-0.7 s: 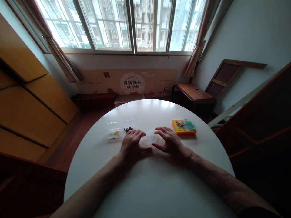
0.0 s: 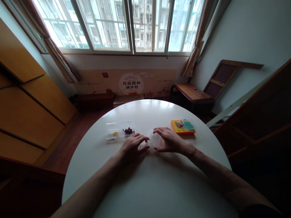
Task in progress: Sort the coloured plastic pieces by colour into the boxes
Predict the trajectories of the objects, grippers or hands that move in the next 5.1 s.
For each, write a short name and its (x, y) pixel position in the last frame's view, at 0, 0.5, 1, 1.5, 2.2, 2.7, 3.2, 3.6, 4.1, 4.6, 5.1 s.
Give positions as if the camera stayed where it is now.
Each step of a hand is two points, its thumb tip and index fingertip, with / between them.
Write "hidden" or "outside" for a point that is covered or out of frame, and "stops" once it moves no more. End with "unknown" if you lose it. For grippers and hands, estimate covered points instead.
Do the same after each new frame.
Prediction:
clear plastic box: (155, 139) (179, 123) stops
clear plastic box for brown pieces: (127, 130) (127, 130) (127, 130) (127, 130) (131, 129) (145, 133) (149, 136) (152, 137) (179, 118) (186, 121) (185, 122)
left hand: (148, 146)/(148, 142) (148, 145)/(147, 140) (147, 144)/(147, 140) (145, 141)/(146, 138) (131, 132)/(131, 122) (143, 140)/(146, 138) (145, 142)/(148, 142) (146, 144)/(150, 142) (145, 143)/(147, 136) (145, 144)/(147, 138) (145, 144)/(147, 140)
right hand: (156, 150)/(153, 134) (180, 131)/(172, 115) (182, 132)/(173, 120) (170, 134)/(164, 126) (157, 147)/(150, 139) (157, 144)/(154, 129) (156, 142)/(150, 133) (156, 143)/(153, 136) (183, 124)/(182, 116) (191, 124)/(189, 118) (194, 122)/(192, 118)

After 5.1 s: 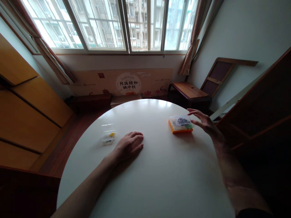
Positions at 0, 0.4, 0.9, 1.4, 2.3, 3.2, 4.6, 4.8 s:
small clear plastic box for yellow pieces: (109, 138) (109, 138) (109, 138) (112, 137) (147, 141) (166, 124) (183, 117) (182, 118)
left hand: (142, 145)/(143, 141) (142, 145)/(143, 141) (123, 137)/(122, 123) (118, 139)/(115, 128) (142, 145)/(148, 137) (143, 147)/(145, 133) (144, 148)/(147, 135) (144, 148)/(147, 136)
right hand: (190, 121)/(188, 116) (161, 139)/(155, 133) (153, 151)/(146, 137) (153, 151)/(146, 138) (151, 147)/(151, 138) (169, 129)/(166, 122) (188, 121)/(186, 113) (190, 118)/(188, 110)

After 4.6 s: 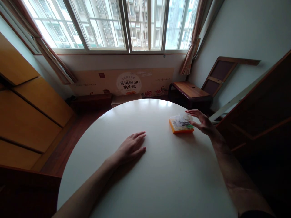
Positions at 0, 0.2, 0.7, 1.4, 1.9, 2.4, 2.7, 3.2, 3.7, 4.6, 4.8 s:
small clear plastic box for yellow pieces: (184, 117) (183, 118) (183, 118) (183, 118) (183, 118) (183, 118) (183, 118) (183, 118) (182, 118) (145, 143) (139, 138)
left hand: (145, 148)/(147, 136) (144, 148)/(147, 136) (143, 149)/(146, 135) (147, 159)/(148, 136) (146, 159)/(149, 137) (146, 158)/(149, 137) (145, 160)/(148, 138) (142, 149)/(144, 141) (141, 146)/(143, 138) (144, 149)/(144, 141) (140, 142)/(139, 136)
right hand: (189, 121)/(187, 113) (191, 118)/(189, 110) (159, 142)/(153, 130) (154, 150)/(152, 132) (155, 150)/(152, 132) (155, 150)/(152, 133) (156, 147)/(153, 132) (181, 126)/(176, 115) (181, 122)/(179, 114) (150, 149)/(146, 144) (145, 143)/(139, 137)

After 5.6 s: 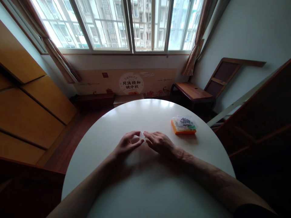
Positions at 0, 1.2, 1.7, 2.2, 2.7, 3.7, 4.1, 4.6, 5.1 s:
clear plastic box for brown pieces: (185, 121) (185, 121) (185, 121) (185, 121) (185, 121) (181, 119) (150, 139) (147, 139) (146, 138)
small clear plastic box for yellow pieces: (142, 137) (145, 132) (146, 135) (146, 136) (130, 124) (129, 126) stops
left hand: (143, 141)/(143, 135) (139, 137)/(139, 128) (141, 141)/(145, 132) (140, 141)/(143, 131) (128, 128)/(127, 123) (126, 127)/(125, 125) (145, 145)/(143, 136) stops
right hand: (147, 141)/(142, 135) (152, 136)/(149, 133) (153, 135)/(150, 132) (155, 130)/(153, 128) (154, 133)/(152, 124) (175, 124)/(174, 113) (150, 145)/(148, 135) (149, 146)/(145, 138) (150, 143)/(146, 139)

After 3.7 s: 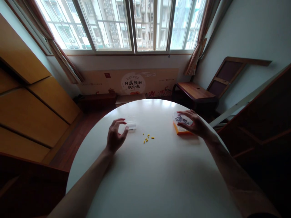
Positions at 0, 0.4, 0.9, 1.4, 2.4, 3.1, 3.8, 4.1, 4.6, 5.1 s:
clear plastic box for brown pieces: (183, 119) (152, 139) (149, 138) (148, 138) (147, 134) (148, 135) (140, 120) (142, 126) stops
left hand: (128, 127)/(127, 125) (147, 145)/(145, 136) (147, 146)/(146, 136) (148, 144)/(147, 135) (143, 142)/(142, 129) (143, 144)/(142, 129) (131, 132)/(129, 126) stops
right hand: (177, 125)/(176, 113) (152, 145)/(150, 135) (151, 146)/(147, 138) (152, 143)/(147, 139) (158, 134)/(156, 133) (159, 131)/(158, 130) (149, 113)/(147, 113) (147, 115)/(145, 113) (149, 123)/(150, 115) (167, 125)/(164, 114)

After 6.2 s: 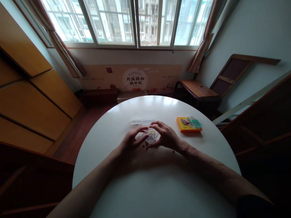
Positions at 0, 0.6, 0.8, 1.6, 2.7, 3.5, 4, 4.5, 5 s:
clear plastic box: (152, 135) (147, 131) (148, 134) (148, 133) (152, 129) (164, 117) (164, 122) stops
left hand: (147, 136)/(148, 129) (149, 140)/(146, 126) (148, 139)/(147, 127) (148, 139)/(144, 121) (145, 138)/(149, 123) (151, 145)/(153, 128) (150, 148)/(155, 132) (150, 145)/(154, 132) (150, 141)/(153, 130)
right hand: (148, 145)/(147, 128) (152, 139)/(148, 129) (153, 137)/(148, 132) (155, 133)/(149, 127) (160, 127)/(157, 124) (171, 111)/(169, 111) (168, 112)/(166, 110) (188, 118)/(191, 108) (188, 123)/(188, 115)

